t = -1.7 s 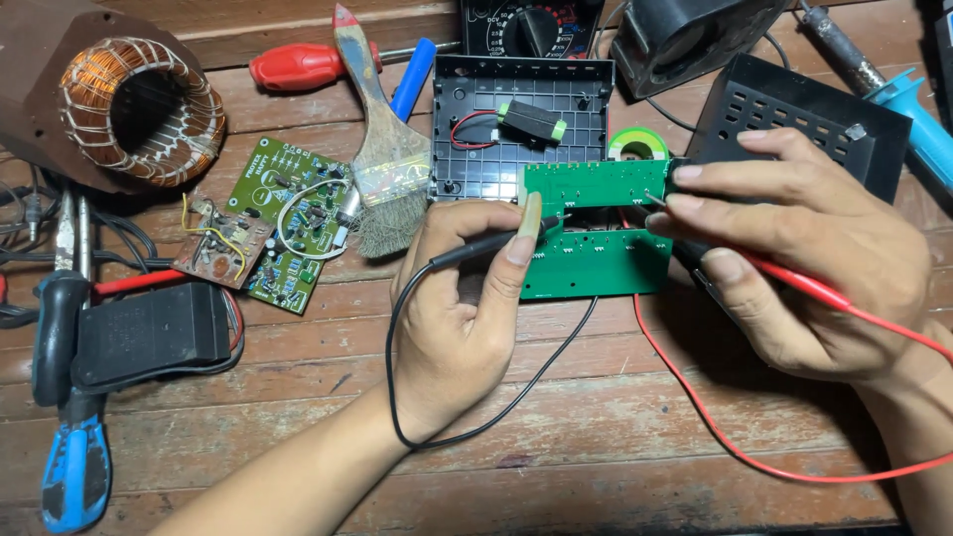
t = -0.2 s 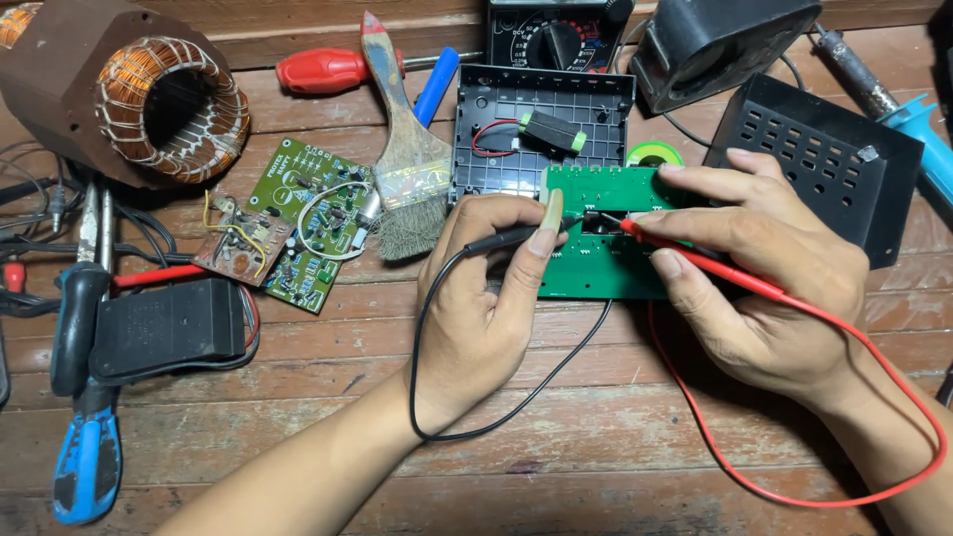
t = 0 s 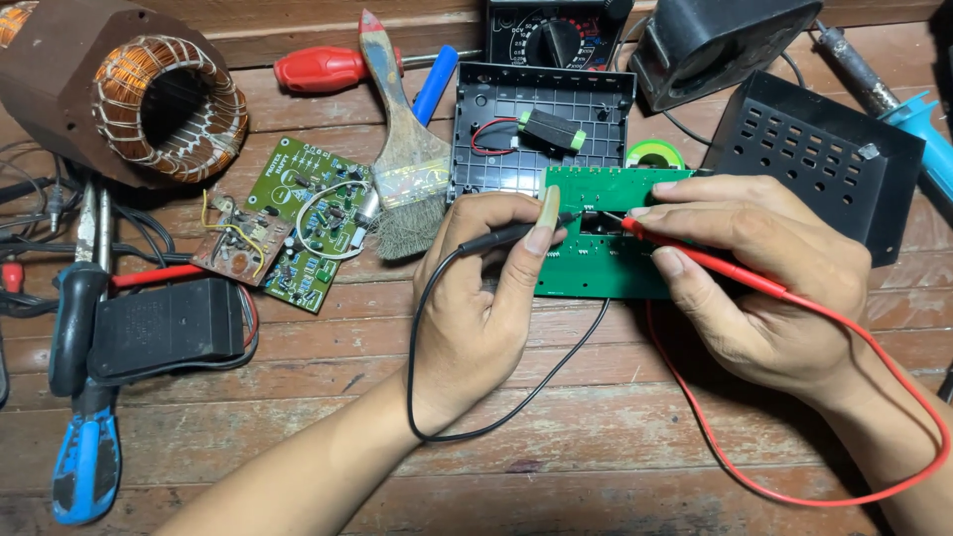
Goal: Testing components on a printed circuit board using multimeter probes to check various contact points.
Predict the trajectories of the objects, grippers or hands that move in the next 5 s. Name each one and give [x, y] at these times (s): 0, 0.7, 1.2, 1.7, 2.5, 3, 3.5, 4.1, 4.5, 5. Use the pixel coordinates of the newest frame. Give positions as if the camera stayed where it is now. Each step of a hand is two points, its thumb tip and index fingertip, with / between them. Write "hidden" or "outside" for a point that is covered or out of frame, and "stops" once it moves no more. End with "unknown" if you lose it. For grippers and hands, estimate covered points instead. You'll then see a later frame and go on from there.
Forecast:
red multimeter probe: [704, 261] [694, 261] [693, 260] [688, 259] [690, 262] [690, 263] [689, 264] [702, 264] [716, 270] [728, 284]
right hand: [665, 245]/[650, 225] [652, 245]/[637, 226] [650, 245]/[637, 223] [644, 243]/[632, 227] [645, 250]/[631, 229] [648, 249]/[631, 228] [655, 248]/[631, 230] [666, 249]/[642, 232] [675, 249]/[651, 240] [681, 266]/[667, 268]

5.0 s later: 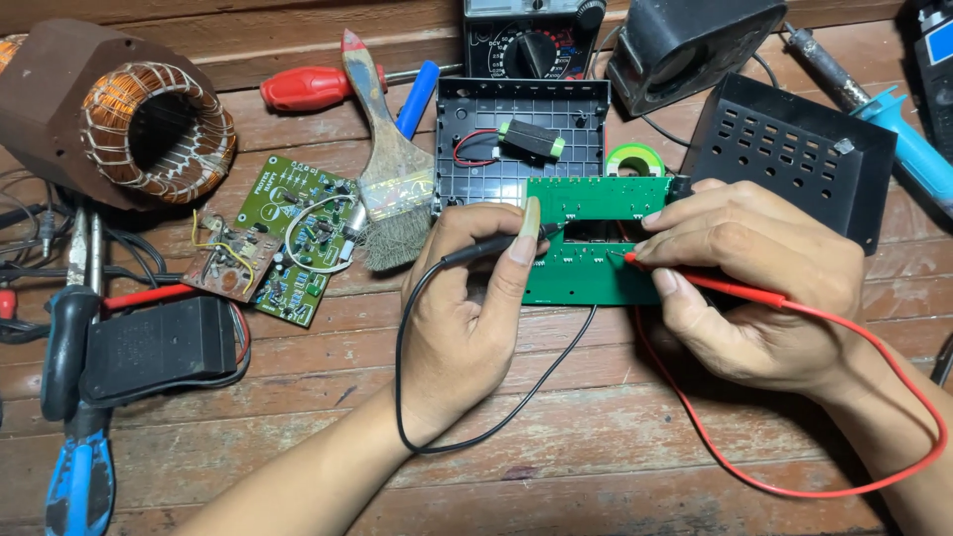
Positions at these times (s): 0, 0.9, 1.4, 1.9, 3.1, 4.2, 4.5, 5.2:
black multimeter probe: [485, 249] [493, 253] [506, 257] [518, 269] [528, 268] stops
red multimeter probe: [706, 280] [730, 264] [774, 250] [730, 280] [699, 279] [745, 251] [751, 246] [737, 269]
green circuit board with rectangular slot: [594, 241] [594, 241] [594, 241] [594, 241] [594, 241] [594, 241] [596, 239] [573, 258]
left hand: [524, 240]/[527, 230] [531, 246]/[534, 235] [551, 248]/[550, 237] [555, 264]/[556, 253] [560, 265]/[562, 258] [562, 265]/[562, 256] [565, 264]/[565, 255] [577, 264]/[581, 252]
right hand: [659, 264]/[647, 267] [681, 239]/[666, 242] [723, 220]/[708, 230] [678, 264]/[666, 269] [658, 269]/[642, 266] [704, 228]/[688, 233] [707, 224]/[692, 228] [687, 254]/[675, 259]

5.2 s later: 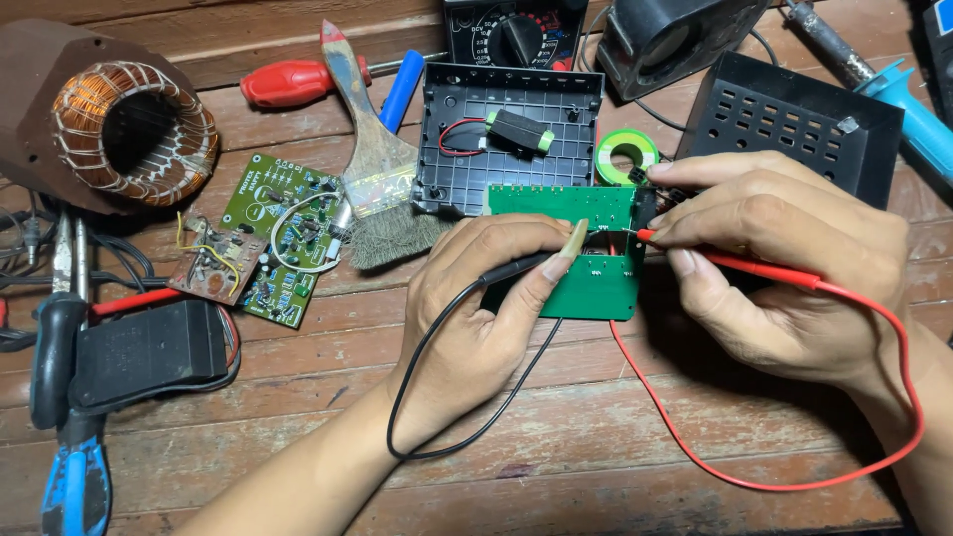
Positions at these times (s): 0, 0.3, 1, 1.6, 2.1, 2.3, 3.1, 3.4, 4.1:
red multimeter probe: [730, 259] [720, 262] [708, 263] [708, 264] [709, 264] [715, 265] [706, 281] stops
left hand: [564, 257]/[567, 245] [566, 258]/[571, 246] [564, 258]/[571, 247] [566, 258]/[570, 247] [566, 258]/[570, 247] [565, 258]/[569, 247] [560, 264]/[558, 263] stops
right hand: [678, 244]/[666, 249] [671, 250]/[657, 250] [659, 251]/[643, 243] [655, 249]/[641, 246] [654, 253]/[643, 246] [661, 252]/[648, 249] [651, 274]/[639, 272] stops

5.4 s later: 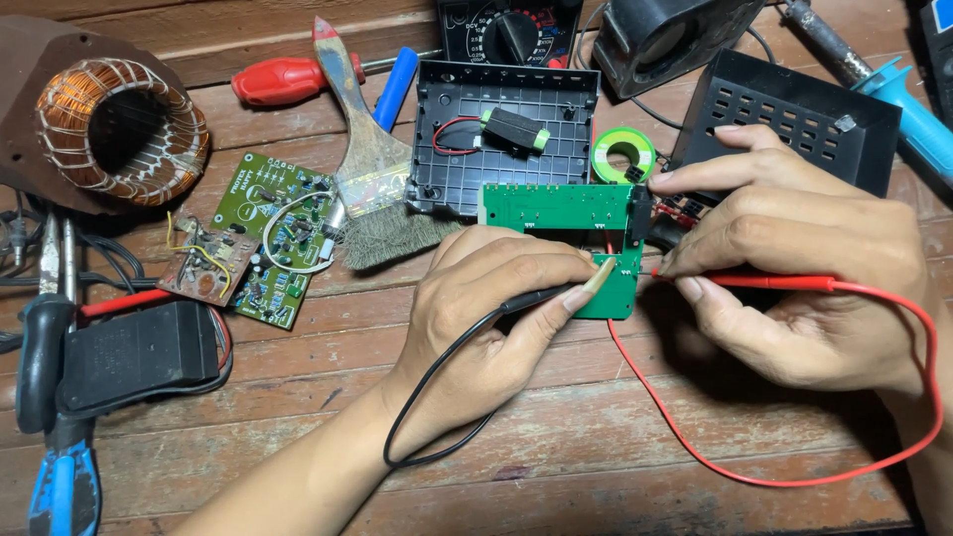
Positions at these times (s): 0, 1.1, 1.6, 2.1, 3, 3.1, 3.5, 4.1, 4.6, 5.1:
black multimeter probe: [541, 296] [549, 302] [549, 303] [550, 303] [542, 301] [535, 298] [521, 290] [484, 296] [371, 324] [364, 304]
red multimeter probe: [744, 281] [733, 281] [729, 284] [729, 284] [750, 276] [751, 268] [801, 202] [747, 208] [749, 227] [749, 227]
left hand: [589, 289]/[593, 278] [593, 300]/[600, 285] [591, 298]/[599, 287] [594, 299]/[600, 284] [591, 295]/[591, 282] [586, 291]/[583, 281] [564, 277]/[570, 272] [534, 276]/[534, 259] [386, 346]/[395, 316] [249, 339]/[322, 300]
right hand: [685, 271]/[675, 286] [680, 272]/[666, 285] [679, 275]/[667, 287] [678, 276]/[667, 287] [688, 269]/[676, 266] [686, 271]/[676, 251] [749, 193]/[735, 187] [766, 230]/[705, 180] [879, 233]/[862, 189] [912, 204]/[902, 208]

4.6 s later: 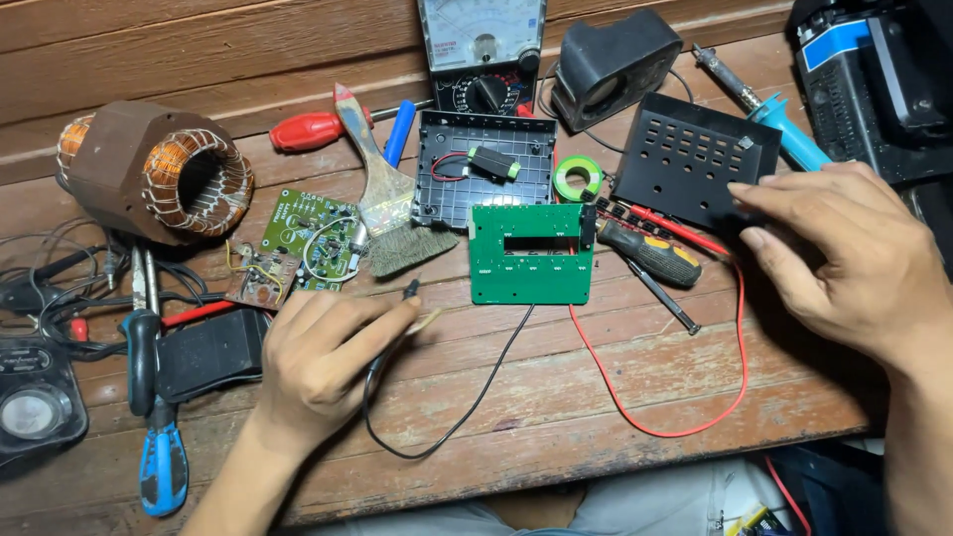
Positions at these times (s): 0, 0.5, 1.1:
left hand: [409, 330]/[413, 309] [304, 333]/[357, 301] [418, 349]/[445, 320]
right hand: [754, 230]/[739, 199] [780, 207]/[774, 210] [778, 146]/[804, 107]

